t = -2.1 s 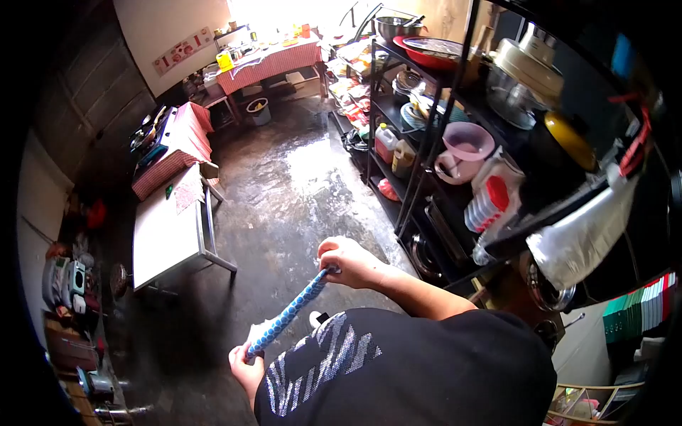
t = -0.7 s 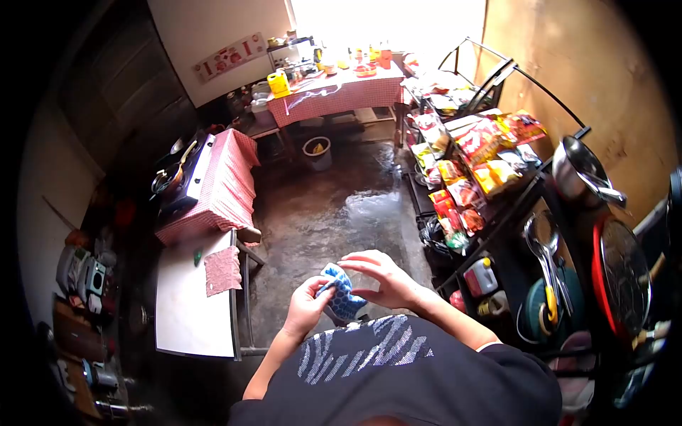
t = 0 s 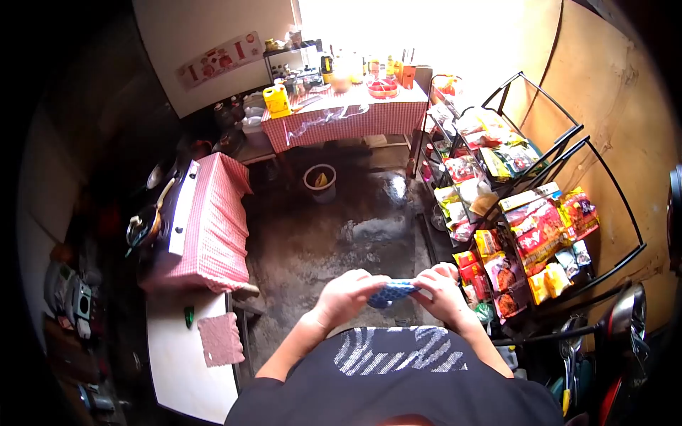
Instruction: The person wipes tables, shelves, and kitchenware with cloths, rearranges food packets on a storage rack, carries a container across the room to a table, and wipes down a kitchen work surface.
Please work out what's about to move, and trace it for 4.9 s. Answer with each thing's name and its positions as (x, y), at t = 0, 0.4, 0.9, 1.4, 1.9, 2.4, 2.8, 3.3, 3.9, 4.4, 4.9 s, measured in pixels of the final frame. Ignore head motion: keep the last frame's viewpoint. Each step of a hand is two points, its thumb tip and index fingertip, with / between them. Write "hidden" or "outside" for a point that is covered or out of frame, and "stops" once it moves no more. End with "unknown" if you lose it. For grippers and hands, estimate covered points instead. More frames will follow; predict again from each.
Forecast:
blue honeycomb-patterned cloth: (391, 293) (371, 190) (336, 129) (335, 94) (346, 98) (340, 99) (362, 97) (392, 105) (394, 86) (403, 99) (413, 94)
cleaver with wooden handle: (309, 102) (309, 102) (309, 102) (309, 102) (309, 102) (309, 102) (309, 104) (316, 96) (354, 78) (386, 79) (389, 84)
left hand: (373, 292)/(386, 282) (350, 192)/(350, 185) (322, 129)/(320, 125) (324, 89)/(323, 87) (325, 90)/(324, 89) (321, 103)/(316, 103) (301, 106)/(297, 107) (311, 101)/(305, 96) (349, 82)/(349, 80) (390, 84)/(386, 80) (395, 89)/(390, 86)
right hand: (415, 298)/(415, 288) (393, 189)/(393, 176) (346, 125)/(348, 123) (344, 96)/(342, 98) (350, 94)/(356, 92) (340, 103)/(334, 98) (363, 100)/(356, 97) (394, 96)/(395, 100) (388, 79)/(391, 89) (399, 94)/(401, 101) (414, 89)/(420, 92)

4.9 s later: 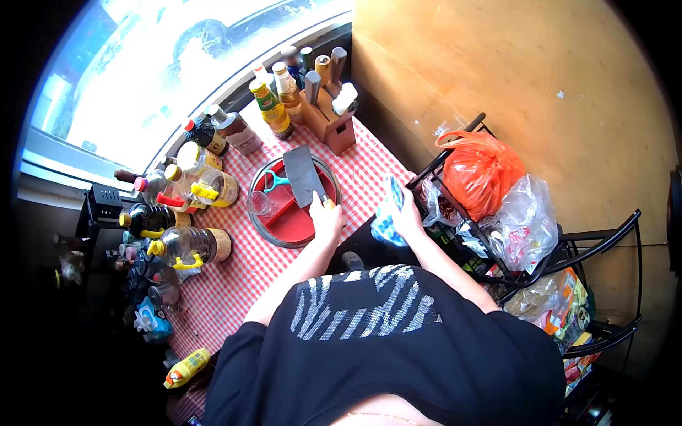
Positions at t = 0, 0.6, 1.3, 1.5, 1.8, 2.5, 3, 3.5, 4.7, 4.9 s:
blue honeycomb-patterned cloth: (389, 212) (369, 224) (307, 261) (259, 295) (185, 345) (253, 411) outside outside outside outside
left hand: (335, 207)/(313, 191) (320, 264)/(317, 239) (257, 313)/(244, 304) (244, 320)/(235, 311) (198, 347)/(210, 322) (265, 406)/(255, 400) outside outside outside outside
right hand: (388, 199)/(399, 188) (374, 231)/(361, 223) (338, 266)/(320, 253) (278, 281)/(268, 272) (205, 309)/(202, 313) (262, 374)/(260, 374) outside outside outside outside

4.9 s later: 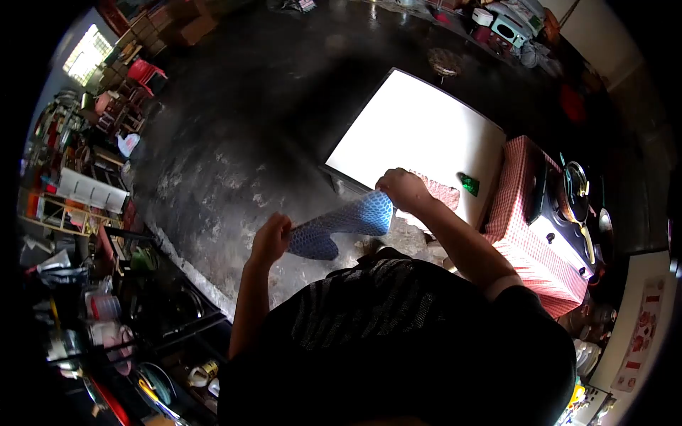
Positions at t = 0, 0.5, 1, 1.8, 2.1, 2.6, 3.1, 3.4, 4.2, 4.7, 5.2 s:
blue honeycomb-patterned cloth: (339, 224) (317, 114) (354, 142) (364, 137) stops
dusty pink cloth: (439, 195) (439, 195) (439, 195) (417, 147) (428, 180) (426, 172) (432, 169) (456, 222) (522, 280) (576, 247) (575, 242)
left hand: (290, 229)/(285, 226) (283, 131)/(282, 129) (347, 185)/(351, 184) (340, 194)/(337, 197) (340, 199)/(336, 202) (371, 166)/(380, 158) (429, 141)/(441, 148) (477, 197)/(477, 208) (535, 243)/(533, 244) (537, 225)/(544, 220) (543, 224)/(545, 221)
right hand: (383, 188)/(382, 188) (354, 85)/(352, 86) (392, 150)/(388, 144) (404, 156)/(417, 149) (414, 199)/(418, 191) (438, 176)/(433, 168) (454, 206)/(444, 198) (461, 254)/(467, 254) (532, 297)/(530, 294) (568, 245)/(570, 245) (569, 241)/(568, 240)

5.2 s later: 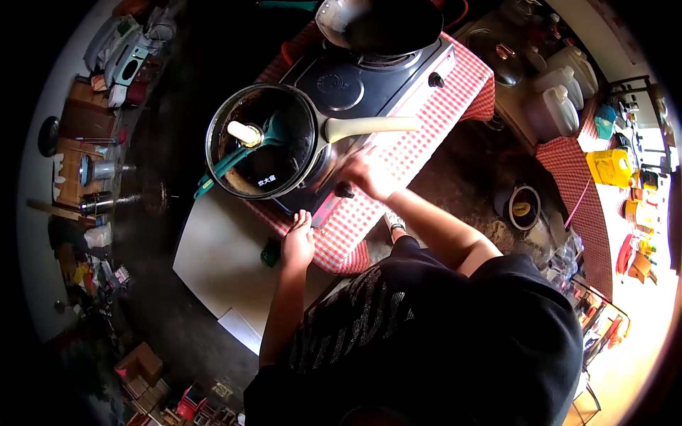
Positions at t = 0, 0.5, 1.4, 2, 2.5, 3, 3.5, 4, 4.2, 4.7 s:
dusty pink cloth: (355, 165) (381, 122) (405, 241) (470, 321) (518, 328) (539, 354) (523, 380) (510, 417) (519, 425) outside
left hand: (311, 229)/(308, 213) (309, 227)/(308, 212) (306, 230)/(306, 216) (315, 228)/(306, 211) (443, 263)/(443, 242) (520, 249)/(527, 236) (552, 297)/(555, 293) (545, 357)/(547, 356) (548, 366)/(550, 365) (564, 377)/(566, 378)
right hand: (351, 176)/(350, 172) (374, 126)/(375, 128) (402, 253)/(405, 246) (477, 318)/(472, 313) (528, 329)/(523, 324) (543, 363)/(545, 352) (517, 395)/(523, 386) outside/(515, 420) outside outside

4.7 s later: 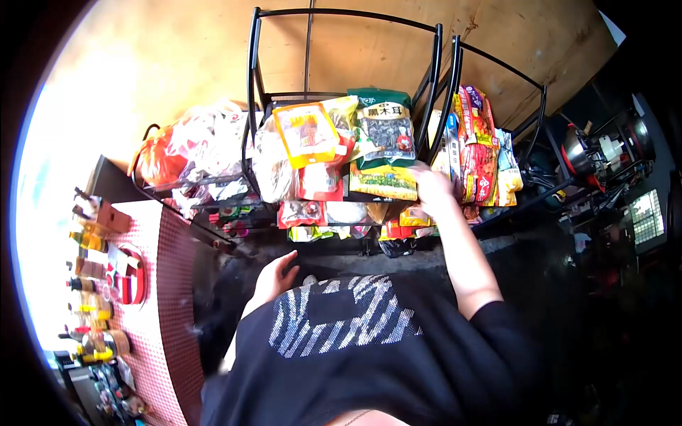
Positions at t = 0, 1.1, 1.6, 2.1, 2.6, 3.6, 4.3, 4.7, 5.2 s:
dusty pink cloth: (426, 177) (349, 166) (408, 172) (383, 168) (388, 156) (378, 183) (413, 197) (350, 191) (382, 227)
left hand: (299, 269)/(296, 252) (367, 208)/(360, 176) (365, 201)/(362, 176) (365, 198)/(360, 171) (359, 203)/(361, 181) (356, 201)/(357, 191) (352, 212)/(358, 191) (312, 218)/(311, 198) (312, 230)/(311, 211)
right hand: (422, 185)/(412, 173) (367, 175)/(353, 163) (417, 177)/(412, 175) (377, 173)/(368, 165) (399, 171)/(389, 157) (386, 204)/(376, 181) (430, 205)/(427, 194) (343, 198)/(326, 181) (392, 229)/(382, 217)

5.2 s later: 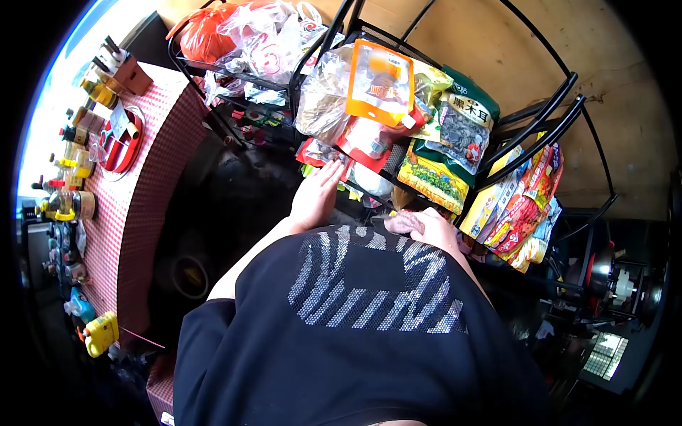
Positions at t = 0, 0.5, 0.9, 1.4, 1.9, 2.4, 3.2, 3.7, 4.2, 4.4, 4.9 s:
dusty pink cloth: (404, 224) (412, 239) (462, 119) (473, 150) (538, 157) (547, 105) (561, 80) (501, 151) (580, 112) (579, 124) (600, 190)
orange-edged clear spout pouch: (380, 83) (380, 83) (388, 69) (415, 29) (402, 33) (385, 38) (384, 47) stops
left hand: (332, 186)/(342, 166) (346, 177)/(368, 161) (372, 84)/(382, 73) (413, 12)/outside (400, 19)/outside (389, 3)/outside (533, 129)/(533, 121) (556, 109)/(558, 81) (557, 139)/(573, 113) stops
right hand: (413, 232)/(410, 213) (413, 244)/(414, 234) (472, 144)/(489, 122) (477, 148)/(485, 141) (544, 155)/(553, 152) (535, 124)/(558, 111) (551, 97)/(574, 83) (504, 169)/(517, 149) (580, 112)/(594, 102) (591, 129)/(596, 120) (608, 188)/(613, 181)

